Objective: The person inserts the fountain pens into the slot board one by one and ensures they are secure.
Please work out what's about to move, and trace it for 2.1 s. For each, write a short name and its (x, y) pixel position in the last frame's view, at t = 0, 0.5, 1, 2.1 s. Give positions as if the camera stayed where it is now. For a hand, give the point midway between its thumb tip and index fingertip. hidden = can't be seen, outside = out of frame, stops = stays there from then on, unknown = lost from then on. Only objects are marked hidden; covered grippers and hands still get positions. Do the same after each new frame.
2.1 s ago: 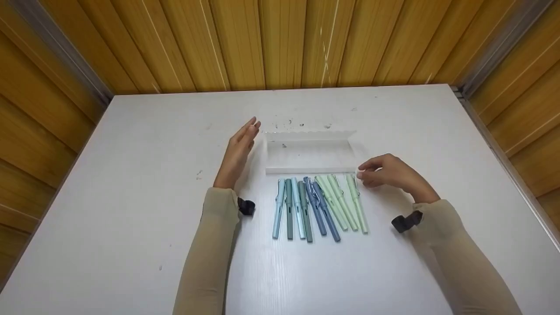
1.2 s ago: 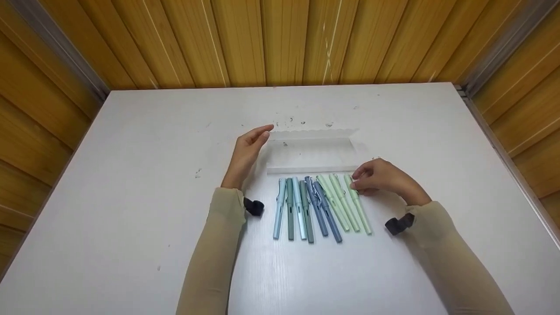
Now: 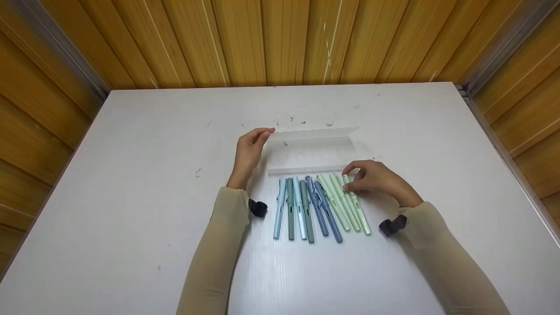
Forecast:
light green fountain pen: (357, 205) (358, 203) (360, 195) (359, 163)
right hand: (348, 186) (350, 182) (352, 175) (360, 140)

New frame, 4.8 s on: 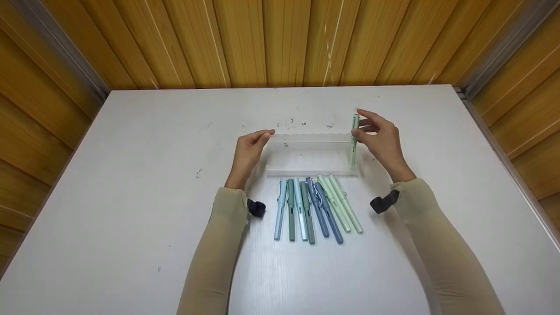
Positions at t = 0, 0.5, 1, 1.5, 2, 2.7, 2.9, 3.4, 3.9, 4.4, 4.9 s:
light green fountain pen: (347, 204) (347, 204) (347, 204) (347, 204) (347, 204) (347, 204) (346, 205) (346, 205) (347, 206) (349, 203) (344, 187)
right hand: (360, 123) (366, 121) (367, 129) (352, 162) (347, 182) (343, 189) (342, 189) (340, 190) (337, 189) (337, 183) (337, 167)

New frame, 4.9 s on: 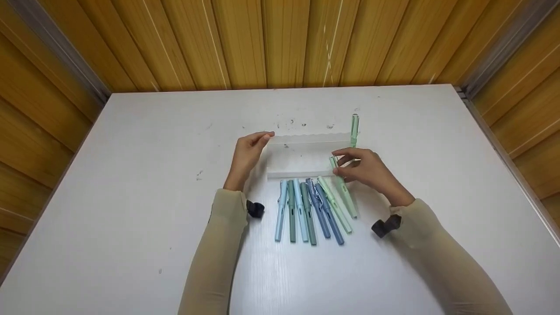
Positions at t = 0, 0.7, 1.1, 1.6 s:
light green fountain pen: (344, 187) (343, 165) (345, 154) (348, 140)
right hand: (337, 167) (343, 145) (348, 132) (354, 122)

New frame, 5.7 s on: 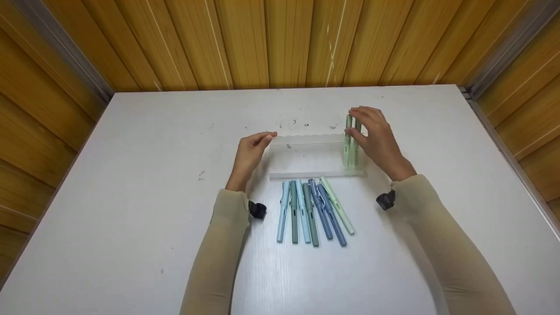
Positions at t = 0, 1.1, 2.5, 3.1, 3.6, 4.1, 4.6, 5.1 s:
light green fountain pen: (338, 206) (338, 206) (339, 206) (341, 208) (341, 209) (341, 206) (340, 199) (338, 186)
right hand: (352, 124) (339, 156) (331, 190) (331, 191) (332, 192) (332, 187) (333, 179) (335, 167)

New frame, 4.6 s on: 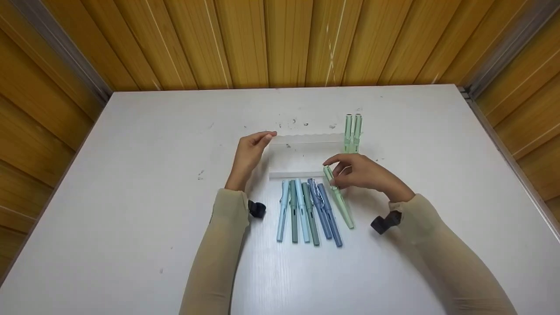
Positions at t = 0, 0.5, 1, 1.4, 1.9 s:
light green fountain pen: (339, 198) (338, 185) (338, 168) (340, 155) (342, 142)
right hand: (333, 178) (335, 167) (340, 148) (346, 135) (349, 127)

